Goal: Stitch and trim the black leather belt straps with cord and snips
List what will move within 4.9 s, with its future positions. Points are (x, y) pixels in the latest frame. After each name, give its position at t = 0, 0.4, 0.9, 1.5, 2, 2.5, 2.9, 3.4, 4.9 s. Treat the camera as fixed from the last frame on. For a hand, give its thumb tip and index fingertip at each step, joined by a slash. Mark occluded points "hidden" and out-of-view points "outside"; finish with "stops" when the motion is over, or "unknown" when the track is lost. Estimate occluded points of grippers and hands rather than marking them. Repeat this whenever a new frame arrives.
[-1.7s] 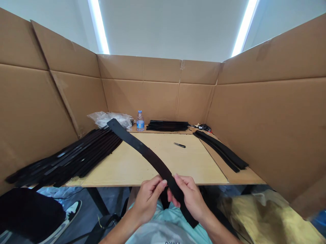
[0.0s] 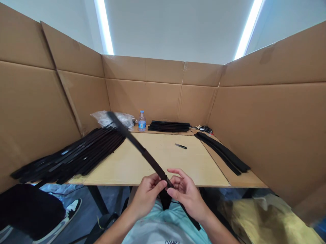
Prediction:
left hand: (169, 181)/(169, 186) (168, 183)/(172, 190) (172, 185)/(175, 196) (170, 182)/(174, 189) (168, 180)/(164, 198) (170, 183)/(172, 184) (168, 180)/(168, 196) stops
right hand: (169, 189)/(168, 173) (168, 188)/(173, 188) (174, 177)/(176, 190) (164, 205)/(167, 189) (167, 196)/(175, 190) (168, 191)/(166, 176) (168, 186)/(171, 188) (172, 177)/(175, 191) (173, 177)/(174, 187)

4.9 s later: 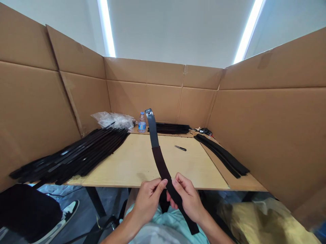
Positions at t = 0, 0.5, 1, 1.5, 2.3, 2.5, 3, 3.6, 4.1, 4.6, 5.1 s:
black leather strap with cord wrapping: (163, 169) (158, 168) (158, 167) (157, 169) (157, 167) (157, 166) (155, 168) (162, 167) (161, 166) (155, 169) (158, 166)
left hand: (169, 180)/(168, 198) (170, 183)/(173, 187) (172, 184)/(174, 196) (167, 178)/(167, 186) (169, 183)/(169, 185) (169, 184)/(169, 190) (167, 181)/(169, 186) (168, 182)/(169, 184) (168, 180)/(166, 188) (168, 183)/(165, 179) (166, 180)/(162, 188)
right hand: (172, 179)/(174, 189) (165, 194)/(165, 182) (172, 176)/(175, 187) (167, 186)/(168, 182) (169, 187)/(165, 177) (165, 195)/(164, 184) (168, 189)/(165, 175) (172, 181)/(170, 183) (170, 178)/(171, 198) (165, 192)/(162, 177) (170, 181)/(169, 189)

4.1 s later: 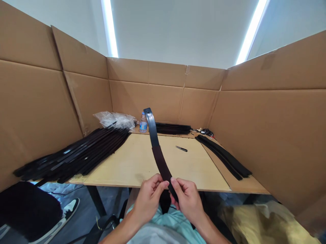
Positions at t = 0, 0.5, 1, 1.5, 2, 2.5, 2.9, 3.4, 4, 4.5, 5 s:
black leather strap with cord wrapping: (162, 167) (156, 169) (159, 166) (160, 171) (161, 170) (159, 169) (160, 167) (159, 169) (153, 168) (159, 169) (164, 170)
left hand: (169, 180)/(167, 189) (169, 183)/(166, 179) (167, 180)/(163, 189) (169, 185)/(167, 185) (165, 177)/(155, 186) (170, 186)/(165, 182) (168, 182)/(159, 187) (169, 187)/(161, 186) (172, 190)/(167, 185) (171, 185)/(165, 189) (173, 196)/(171, 189)
right hand: (171, 178)/(172, 199) (166, 193)/(164, 177) (171, 182)/(171, 189) (164, 198)/(165, 187) (170, 187)/(170, 184) (166, 194)/(164, 180) (173, 184)/(172, 187) (163, 196)/(167, 187) (169, 191)/(167, 179) (172, 186)/(170, 188) (166, 203)/(162, 187)

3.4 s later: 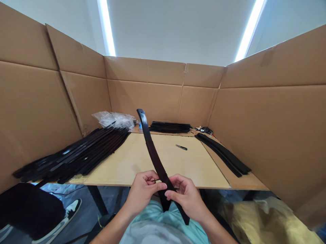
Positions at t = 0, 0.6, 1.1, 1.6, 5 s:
black leather strap with cord wrapping: (159, 167) (153, 166) (159, 167) (163, 169) (142, 188)
left hand: (169, 185)/(161, 184) (172, 188)/(167, 184) (170, 183)/(164, 187) (173, 194)/(171, 188) (159, 184)/(158, 208)
right hand: (163, 195)/(167, 186) (169, 189)/(167, 177) (172, 184)/(170, 187) (166, 201)/(162, 185) outside

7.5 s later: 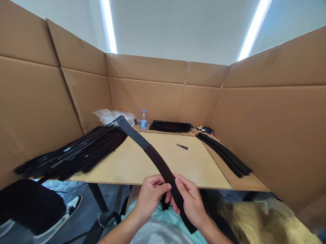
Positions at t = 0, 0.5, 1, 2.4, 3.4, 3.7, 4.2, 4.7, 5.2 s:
black leather strap with cord wrapping: (163, 168) (160, 168) (166, 167) (161, 164) (159, 166) (164, 169) (164, 168) (163, 163) (158, 164)
left hand: (174, 185)/(173, 186) (171, 188)/(172, 178) (174, 191)/(179, 190) (174, 186)/(172, 189) (170, 178)/(169, 177) (171, 181)/(173, 181) (172, 183)/(173, 189) (169, 176)/(164, 186) (172, 190)/(169, 187)
right hand: (175, 178)/(163, 177) (169, 195)/(166, 170) (172, 203)/(168, 179) (167, 196)/(169, 189) (169, 188)/(166, 171) (167, 203)/(164, 174) (173, 178)/(166, 179) (174, 179)/(164, 189) (166, 195)/(172, 191)

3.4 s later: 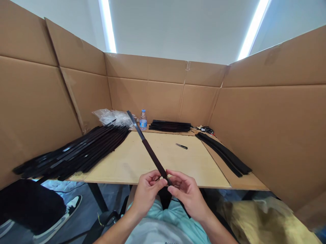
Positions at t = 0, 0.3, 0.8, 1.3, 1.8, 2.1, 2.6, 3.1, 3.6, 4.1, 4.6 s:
black leather strap with cord wrapping: (159, 166) (163, 169) (163, 167) (162, 162) (157, 164) (159, 168) (159, 167) (161, 169) (163, 169) (166, 169) (165, 166)
left hand: (169, 178)/(168, 177) (170, 180)/(173, 180) (171, 183)/(172, 189) (168, 175)/(164, 186) (172, 190)/(168, 186) (173, 191)/(172, 188) (167, 177)/(160, 186) (173, 187)/(174, 183) (168, 183)/(174, 181) (174, 188)/(168, 188) (174, 188)/(163, 192)
right hand: (168, 188)/(166, 171) (166, 203)/(163, 174) (173, 177)/(166, 178) (173, 179)/(163, 188) (165, 195)/(172, 190) (174, 181)/(177, 193) (173, 185)/(172, 191) (168, 202)/(164, 177) (169, 192)/(165, 177) (172, 184)/(164, 178) (174, 179)/(171, 203)

